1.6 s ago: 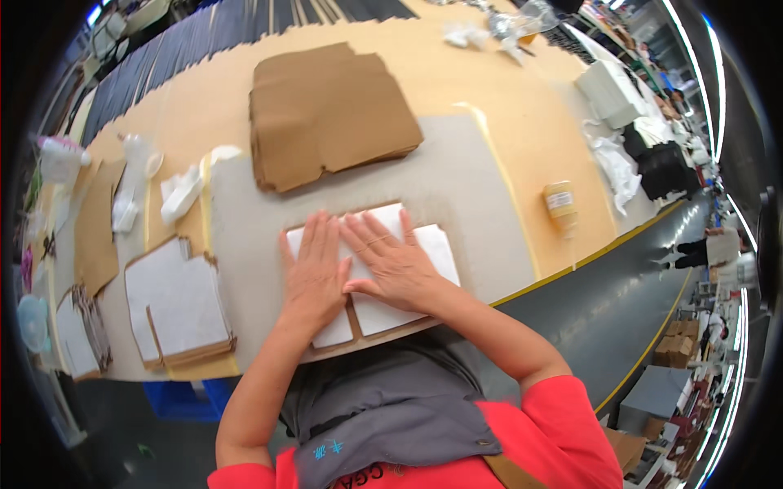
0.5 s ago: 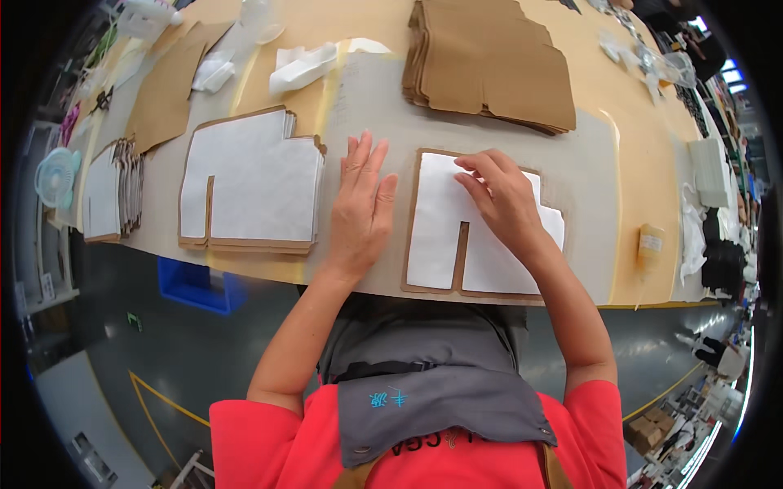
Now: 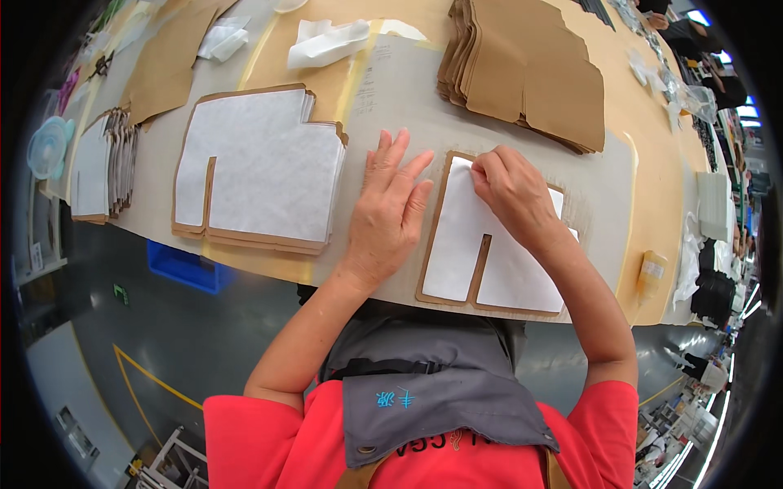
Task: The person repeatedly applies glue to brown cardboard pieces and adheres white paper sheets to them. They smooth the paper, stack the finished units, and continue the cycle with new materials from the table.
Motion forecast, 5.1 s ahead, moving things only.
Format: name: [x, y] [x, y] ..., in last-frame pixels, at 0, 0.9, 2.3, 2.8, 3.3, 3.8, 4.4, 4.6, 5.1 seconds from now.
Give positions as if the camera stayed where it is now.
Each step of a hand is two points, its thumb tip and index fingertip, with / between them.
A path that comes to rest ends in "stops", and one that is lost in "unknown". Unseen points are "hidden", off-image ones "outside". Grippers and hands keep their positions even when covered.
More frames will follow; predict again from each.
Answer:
white slotted paper sheet: [499, 238] [499, 242] [575, 376] [640, 258] [618, 246] stops
brown cardboard piece with white lining: [486, 248] [486, 248] [506, 234] [502, 239] stops
left hand: [425, 183]/[428, 155] [433, 188]/[457, 184] [413, 175]/[456, 170] [404, 205]/[454, 197] [425, 295]/[455, 285] [424, 298]/[457, 285] [425, 300]/[463, 290] [411, 280]/[445, 261] [465, 187]/[474, 142]
right hand: [482, 173]/[487, 171] [483, 201]/[490, 168] [586, 445]/[593, 428] [672, 231]/[672, 214] [627, 222]/[639, 199] [485, 330]/[490, 296] [483, 325]/[490, 292] [491, 323]/[507, 279] [495, 208]/[508, 152]

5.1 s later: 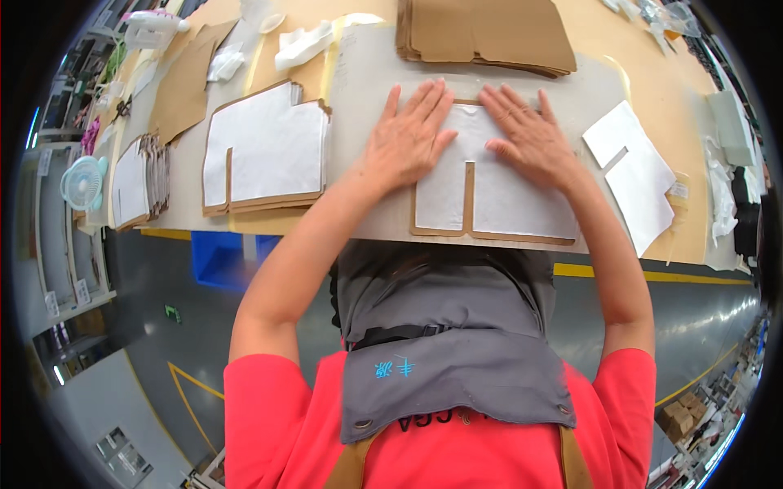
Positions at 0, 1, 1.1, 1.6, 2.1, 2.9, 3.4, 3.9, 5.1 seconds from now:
brown cardboard piece with white lining: [493, 174] [493, 174] [493, 171] [494, 169] [505, 184] [254, 149] [263, 151] stops
plain brown cardboard piece: [487, 29] [487, 29] [487, 29] [487, 29] [487, 29] [487, 29] [487, 29] [487, 29] [506, 20]
left hand: [449, 133]/[448, 92] [550, 259]/[570, 220] [556, 261]/[574, 222] [551, 208]/[557, 161] [412, 165]/[385, 114] [196, 171]/[193, 151] [196, 189]/[188, 171] [238, 184]/[225, 164] outside
right hand: [486, 148]/[485, 95] [517, 114]/[532, 102] [524, 113]/[534, 106] [532, 105]/[535, 118] [546, 173]/[552, 161] [290, 109]/[294, 91] [522, 397]/[171, 342] [484, 226]/[453, 164] [547, 50]/[571, 32]

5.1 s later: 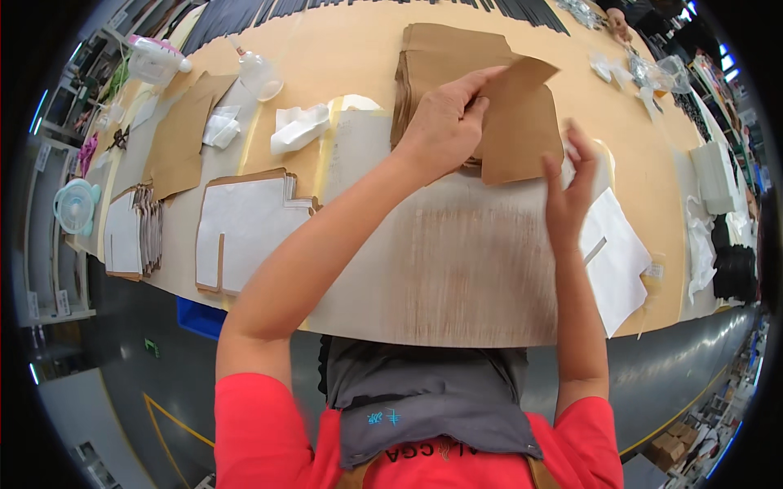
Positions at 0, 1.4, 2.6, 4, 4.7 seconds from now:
plain brown cardboard piece: [504, 116] [475, 274] stops
amber glue bottle: [653, 274] [652, 275] [545, 251] [555, 260] [594, 264]
left hand: [485, 100]/[499, 74] [464, 286]/[476, 247] [421, 293]/[422, 265] [418, 295]/[420, 268] [410, 294]/[415, 267]
right hand: [540, 155]/[567, 132] [650, 271]/[655, 265] [521, 287]/[571, 220] [520, 291]/[587, 238] [578, 279]/[624, 248]

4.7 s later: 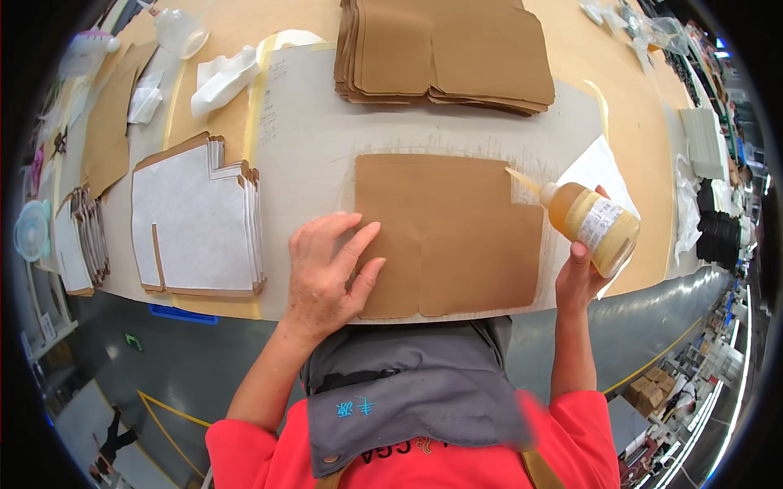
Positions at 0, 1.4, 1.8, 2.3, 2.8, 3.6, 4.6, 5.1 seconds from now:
amber glue bottle: [591, 224] [609, 284] [603, 317] [596, 330] [568, 328] [571, 287] [541, 278] [538, 313]
right hand: [575, 243]/[622, 206] [602, 304]/[632, 270] [596, 337]/[627, 300] [598, 350]/[611, 317] [578, 345]/[575, 311] [582, 326]/[589, 255] [524, 314]/[574, 238] [523, 351]/[567, 271]

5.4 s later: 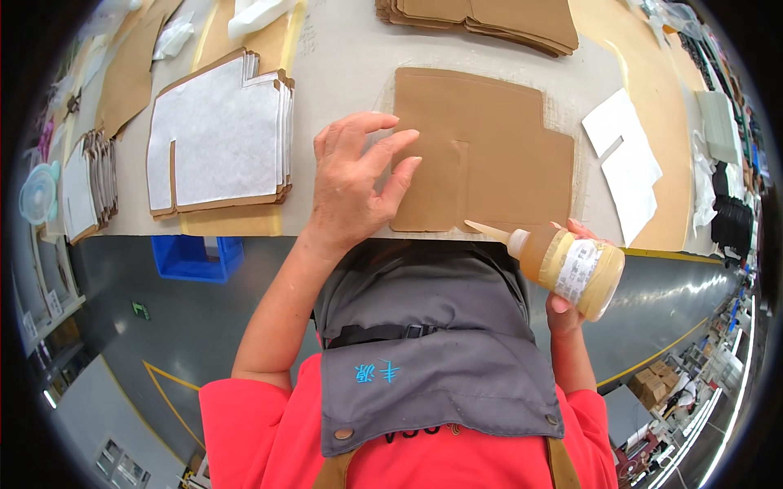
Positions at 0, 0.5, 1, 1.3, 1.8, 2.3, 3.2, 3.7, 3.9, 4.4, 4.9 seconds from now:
amber glue bottle: [569, 265] [619, 187] [572, 169] [568, 194] [562, 228] [537, 196] [525, 91] [523, 164] [521, 198] [631, 192] [669, 189]
left hand: [407, 163]/[410, 136] [387, 168]/[391, 147] [388, 169]/[392, 148] [389, 168]/[393, 149] [385, 165]/[391, 146] [385, 163]/[388, 141] [383, 169]/[388, 147] [379, 162]/[384, 143] [379, 161]/[384, 142] [372, 161]/[381, 144] [356, 166]/[366, 148]
right hand: [545, 309]/[598, 235] [649, 215]/[626, 169] [583, 197]/[590, 149] [579, 222]/[585, 165] [567, 259]/[580, 191] [574, 213]/[541, 164] [554, 105]/[534, 80] [542, 190]/[534, 133] [532, 238]/[528, 157] [669, 212]/[636, 167] [664, 169]/[686, 169]

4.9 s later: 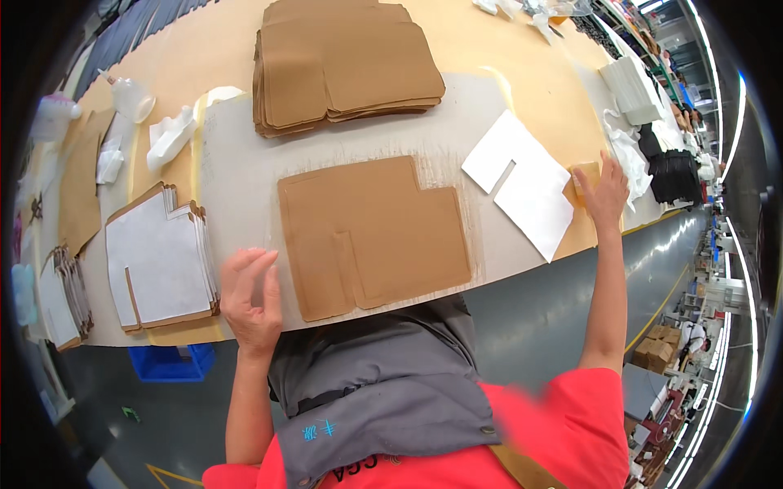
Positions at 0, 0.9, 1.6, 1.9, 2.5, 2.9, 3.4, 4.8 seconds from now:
white slotted paper sheet: [524, 183] [540, 189] [542, 149] [377, 225] [374, 239] [374, 237] stops
left hand: [268, 271]/[271, 255] [492, 161]/[502, 127] [557, 114]/[555, 128] [302, 222]/[314, 209] [316, 245]/[319, 226] [316, 237]/[322, 223] [318, 238]/[326, 222] [324, 250]/[304, 214]
right hand: [576, 166]/[601, 155] [553, 159]/[554, 150] [555, 204]/[530, 168] [456, 253]/[443, 237] [446, 236]/[446, 214] unknown

